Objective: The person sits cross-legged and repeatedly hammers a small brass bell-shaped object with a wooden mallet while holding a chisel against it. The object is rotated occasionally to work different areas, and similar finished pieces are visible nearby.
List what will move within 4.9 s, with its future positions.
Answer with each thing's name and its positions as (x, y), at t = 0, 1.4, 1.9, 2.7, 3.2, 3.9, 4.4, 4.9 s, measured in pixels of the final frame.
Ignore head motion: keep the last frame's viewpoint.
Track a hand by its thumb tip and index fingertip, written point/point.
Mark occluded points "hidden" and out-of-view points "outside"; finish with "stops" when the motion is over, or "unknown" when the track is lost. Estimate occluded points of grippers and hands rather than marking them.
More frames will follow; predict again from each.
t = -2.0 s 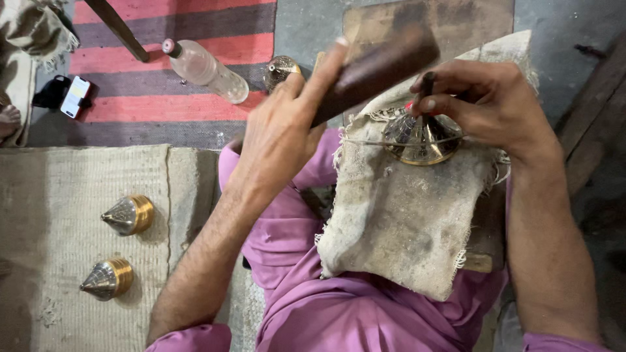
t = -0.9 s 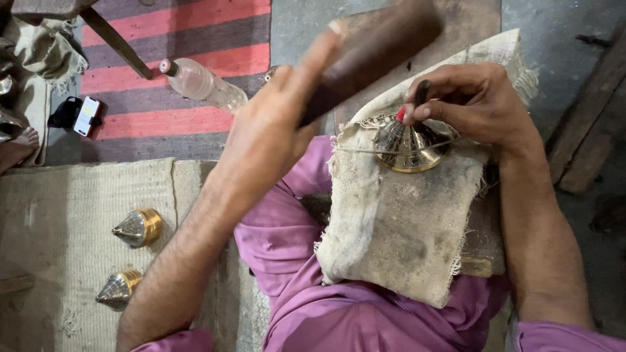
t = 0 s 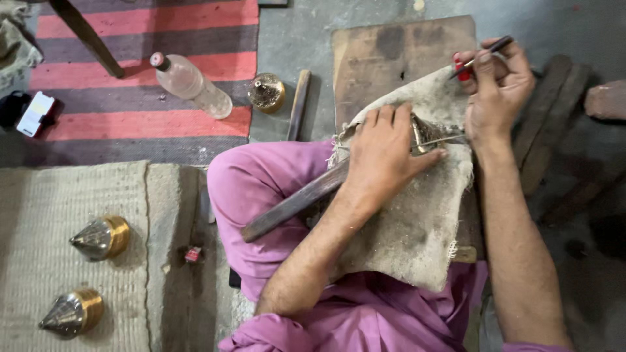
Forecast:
dark wooden mallet bar: (315, 191) (315, 191) (303, 171) (317, 97) (316, 100) (325, 100) (324, 106) (329, 103)
small dark metal chisel: (481, 58) (424, 104) (428, 104) (425, 106) (424, 105) (417, 111) (413, 115) (410, 110)
left hand: (444, 156)/(405, 102) (367, 182)/(346, 125) (325, 195)/(313, 166) (323, 119)/(337, 58) (320, 124)/(336, 62) (321, 126)/(331, 70) (318, 131)/(325, 70) (311, 133)/(327, 68)
right hand: (481, 32)/(485, 26) (419, 108)/(419, 94) (425, 106)/(424, 90) (421, 107)/(425, 92) (423, 107)/(423, 91) (415, 112)/(417, 92) (412, 117)/(408, 104) (408, 116)/(404, 102)

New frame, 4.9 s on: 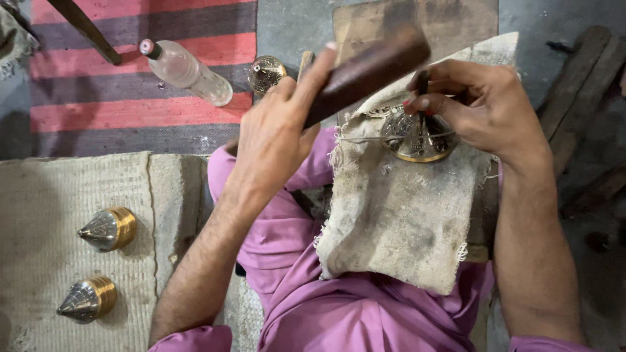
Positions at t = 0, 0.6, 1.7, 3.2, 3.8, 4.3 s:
dark wooden mallet bar: (331, 93) (329, 90) (335, 84) (306, 192) (306, 192) (308, 179)
small dark metal chisel: (422, 96) (416, 101) (404, 105) (493, 42) (444, 83) (441, 90)
left hand: (315, 121)/(330, 52) (312, 114)/(336, 48) (304, 109)/(332, 42) (428, 163)/(438, 84) (420, 169)/(407, 99) (321, 200)/(313, 171)
right hand: (419, 103)/(415, 87) (418, 109)/(412, 95) (407, 117)/(397, 104) (492, 20)/(491, 13) (439, 92)/(437, 68) (430, 96)/(437, 74)

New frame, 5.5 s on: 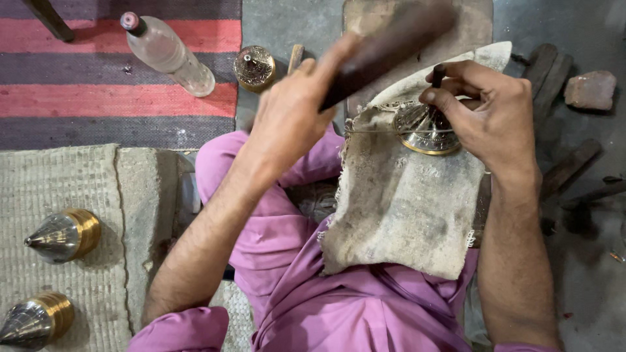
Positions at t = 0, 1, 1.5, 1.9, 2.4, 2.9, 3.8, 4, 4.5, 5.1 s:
dark wooden mallet bar: (342, 74) (343, 76) (335, 85) (336, 88) (335, 82) (338, 74) (341, 64) (312, 91) (299, 189) (300, 188)
small dark metal chisel: (435, 88) (430, 91) (422, 96) (417, 99) (413, 100) (413, 98) (408, 99) (429, 84) (493, 119) (506, 117)
left hand: (319, 96)/(353, 37) (320, 104)/(343, 35) (307, 103)/(343, 39) (303, 102)/(343, 40) (309, 95)/(341, 33) (304, 99)/(341, 34) (299, 82)/(352, 24) (287, 110)/(315, 53) (358, 177)/(346, 115) (417, 167)/(414, 94)
right hand: (431, 90)/(436, 72) (427, 93)/(425, 75) (424, 96)/(418, 79) (418, 99)/(413, 86) (415, 107)/(409, 90) (414, 109)/(408, 89) (409, 110)/(402, 96) (426, 77)/(422, 83) (493, 119)/(492, 120) (513, 108)/(512, 107)

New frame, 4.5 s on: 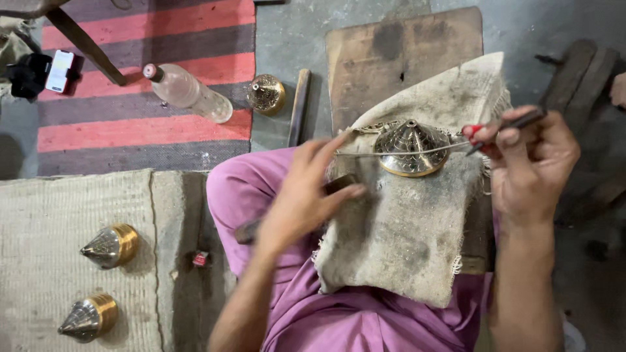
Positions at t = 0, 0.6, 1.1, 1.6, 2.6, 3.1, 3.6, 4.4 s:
dark wooden mallet bar: (298, 208) (300, 208) (300, 208) (302, 209) (321, 106) (330, 109) (321, 106) (319, 107)
small dark metal chisel: (507, 130) (530, 125) (486, 123) (430, 111) (432, 105) (433, 105) (423, 108) (417, 110)
left hand: (360, 195)/(345, 135) (422, 185)/(418, 108) (430, 181)/(420, 108) (318, 228)/(317, 196) (321, 122)/(336, 57) (318, 112)/(346, 56) (312, 118)/(339, 60) (308, 123)/(331, 62)
right hand: (506, 131)/(506, 131) (537, 116)/(538, 114) (480, 118)/(484, 109) (420, 115)/(425, 95) (429, 105)/(429, 89) (433, 106)/(433, 94) (423, 110)/(418, 90) (422, 111)/(413, 101)

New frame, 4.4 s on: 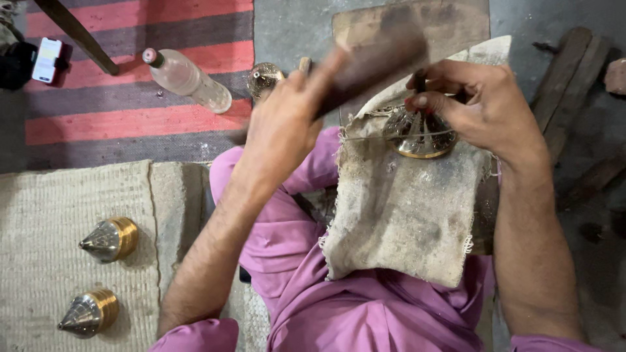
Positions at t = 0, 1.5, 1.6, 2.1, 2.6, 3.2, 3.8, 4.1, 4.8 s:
dark wooden mallet bar: (328, 90) (331, 77) (319, 83) (317, 78) (303, 192) (312, 193) (312, 193) (312, 189) (334, 89)
small dark metal chisel: (421, 96) (409, 98) (409, 96) (409, 96) (473, 46) (485, 44) (442, 84) (436, 90) (438, 89)
left hand: (312, 110)/(338, 45) (301, 103)/(333, 40) (300, 102)/(332, 39) (291, 105)/(319, 37) (323, 209)/(323, 159) (427, 165)/(427, 95) (352, 179)/(337, 131) (321, 210)/(315, 181) (326, 111)/(341, 56)
right hand: (426, 96)/(417, 86) (412, 107)/(404, 86) (411, 107)/(403, 92) (411, 105)/(401, 94) (476, 35)/(472, 29) (487, 28)/(485, 26) (437, 91)/(437, 79) (429, 96)/(430, 79) (435, 93)/(434, 75)

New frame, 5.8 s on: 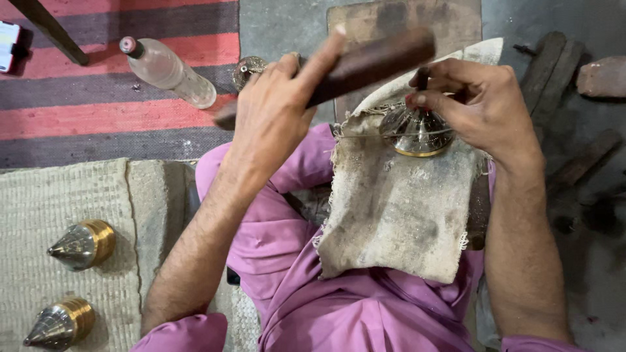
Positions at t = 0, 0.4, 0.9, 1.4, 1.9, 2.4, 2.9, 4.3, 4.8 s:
dark wooden mallet bar: (328, 81) (328, 83) (347, 75) (351, 78) (295, 207) (292, 271) stops
small dark metal chisel: (422, 92) (419, 95) (417, 95) (415, 94) (524, 122) (526, 240) hidden hidden hidden
left hand: (308, 107)/(333, 41) (301, 97)/(336, 42) (313, 101)/(332, 26) (306, 100)/(342, 37) (304, 231)/(304, 188) (388, 136)/(385, 117) (412, 149)/(410, 136) (436, 92)/(446, 80) (440, 138)/(450, 84)
right hand: (423, 96)/(418, 81) (418, 99)/(414, 81) (414, 105)/(411, 88) (415, 100)/(412, 88) (522, 117)/(520, 120) (524, 224)/(521, 220) (551, 240)/(548, 235) (518, 240)/(519, 236) (540, 242)/(541, 238)

